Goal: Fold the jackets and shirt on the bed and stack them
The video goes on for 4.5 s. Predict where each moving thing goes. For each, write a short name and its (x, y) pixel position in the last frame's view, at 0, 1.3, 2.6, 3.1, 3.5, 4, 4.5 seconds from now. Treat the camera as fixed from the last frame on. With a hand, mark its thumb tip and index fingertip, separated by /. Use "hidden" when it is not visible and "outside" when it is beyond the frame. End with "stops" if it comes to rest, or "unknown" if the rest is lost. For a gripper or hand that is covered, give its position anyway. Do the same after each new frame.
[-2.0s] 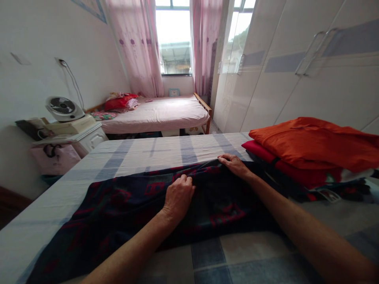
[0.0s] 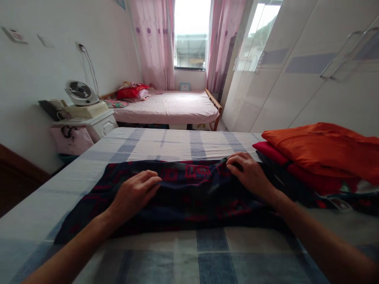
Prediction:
navy jacket with red and green pattern: (181, 196) (189, 194) (185, 196) (187, 196) (185, 193) (186, 196) (184, 196)
left hand: (160, 189)/(163, 184) (119, 176)/(119, 173) (130, 201)/(119, 192) (134, 197)/(131, 171) (190, 215)/(190, 193) (100, 188)/(96, 187) (112, 189)/(115, 193)
right hand: (228, 167)/(227, 167) (234, 164)/(231, 159) (237, 171)/(233, 162) (286, 191)/(283, 189) (294, 203)/(293, 204) (266, 220)/(263, 200) (204, 196)/(198, 178)

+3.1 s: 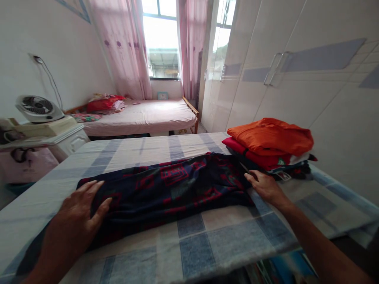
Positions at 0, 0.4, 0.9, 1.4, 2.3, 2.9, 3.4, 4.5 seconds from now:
navy jacket with red and green pattern: (166, 193) (166, 193) (165, 192) (162, 193) (207, 180) (206, 178) (205, 184) (203, 188)
left hand: (112, 203)/(107, 179) (171, 210)/(170, 192) (73, 203)/(67, 205) (87, 200)/(91, 206) (210, 155)/(206, 150) (175, 171)/(169, 163) (169, 175)/(163, 172) (171, 158)/(173, 159)
right hand: (246, 173)/(246, 173) (253, 181)/(254, 183) (229, 197)/(228, 183) (180, 188)/(174, 174) (234, 152)/(223, 158) (229, 158)/(230, 144) (218, 152)/(218, 153) (225, 160)/(226, 156)

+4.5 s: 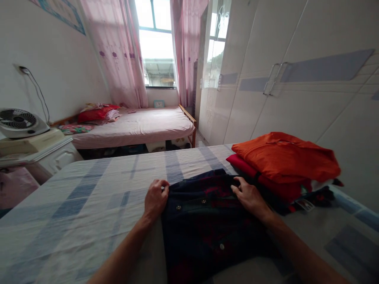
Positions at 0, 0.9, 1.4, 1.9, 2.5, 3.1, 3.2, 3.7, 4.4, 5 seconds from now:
navy jacket with red and green pattern: (210, 225) (208, 228) (206, 206) (174, 204) (171, 227) (178, 221) (179, 224) (181, 224) (182, 229) (180, 229)
left hand: (168, 185)/(171, 186) (166, 220)/(167, 217) (196, 188)/(202, 165) (166, 278)/(196, 254) (123, 202)/(120, 204) (151, 182)/(150, 177) (149, 191)/(147, 181) (156, 256)/(160, 229) outside/(153, 283) (144, 198)/(143, 185)
right hand: (233, 184)/(233, 178) (219, 198)/(213, 196) (225, 198)/(220, 185) (211, 200)/(209, 191) (182, 178)/(184, 177) (208, 178)/(207, 173) (216, 187)/(214, 186) (225, 240)/(233, 252) (237, 254)/(231, 252) (205, 178)/(202, 172)

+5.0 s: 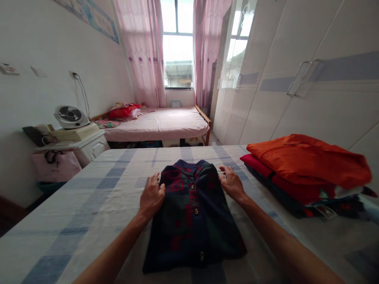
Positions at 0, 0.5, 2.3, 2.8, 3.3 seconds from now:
navy jacket with red and green pattern: (192, 213) (191, 213) (184, 212) (238, 149) (310, 143)
left hand: (164, 182)/(163, 172) (178, 196)/(175, 182) (175, 190)/(176, 182) (162, 183)/(167, 179) (164, 183)/(168, 182)
right hand: (218, 173)/(215, 168) (201, 187)/(202, 176) (200, 219)/(196, 221) (269, 133)/(264, 130) (311, 150)/(310, 148)

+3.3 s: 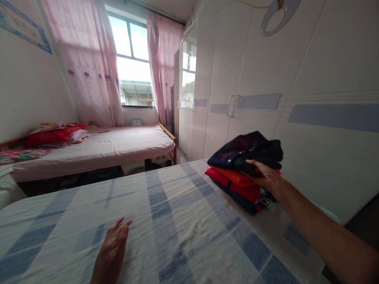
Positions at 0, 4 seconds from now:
navy jacket with red and green pattern: (246, 153) (266, 168)
left hand: (126, 228)/(131, 223) (235, 167)/(237, 167)
right hand: (248, 158)/(247, 157) (277, 195)/(277, 194)

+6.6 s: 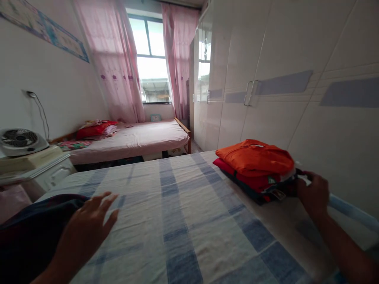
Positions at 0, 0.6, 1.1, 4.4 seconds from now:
orange shirt: (256, 159) (249, 158) (147, 185) (46, 228)
left hand: (117, 212)/(118, 200) (156, 219)/(160, 212) (131, 212)/(122, 194) (111, 214)/(116, 213)
right hand: (301, 171)/(303, 164) (232, 153)/(238, 151) (167, 153)/(171, 154) (241, 161)/(246, 161)

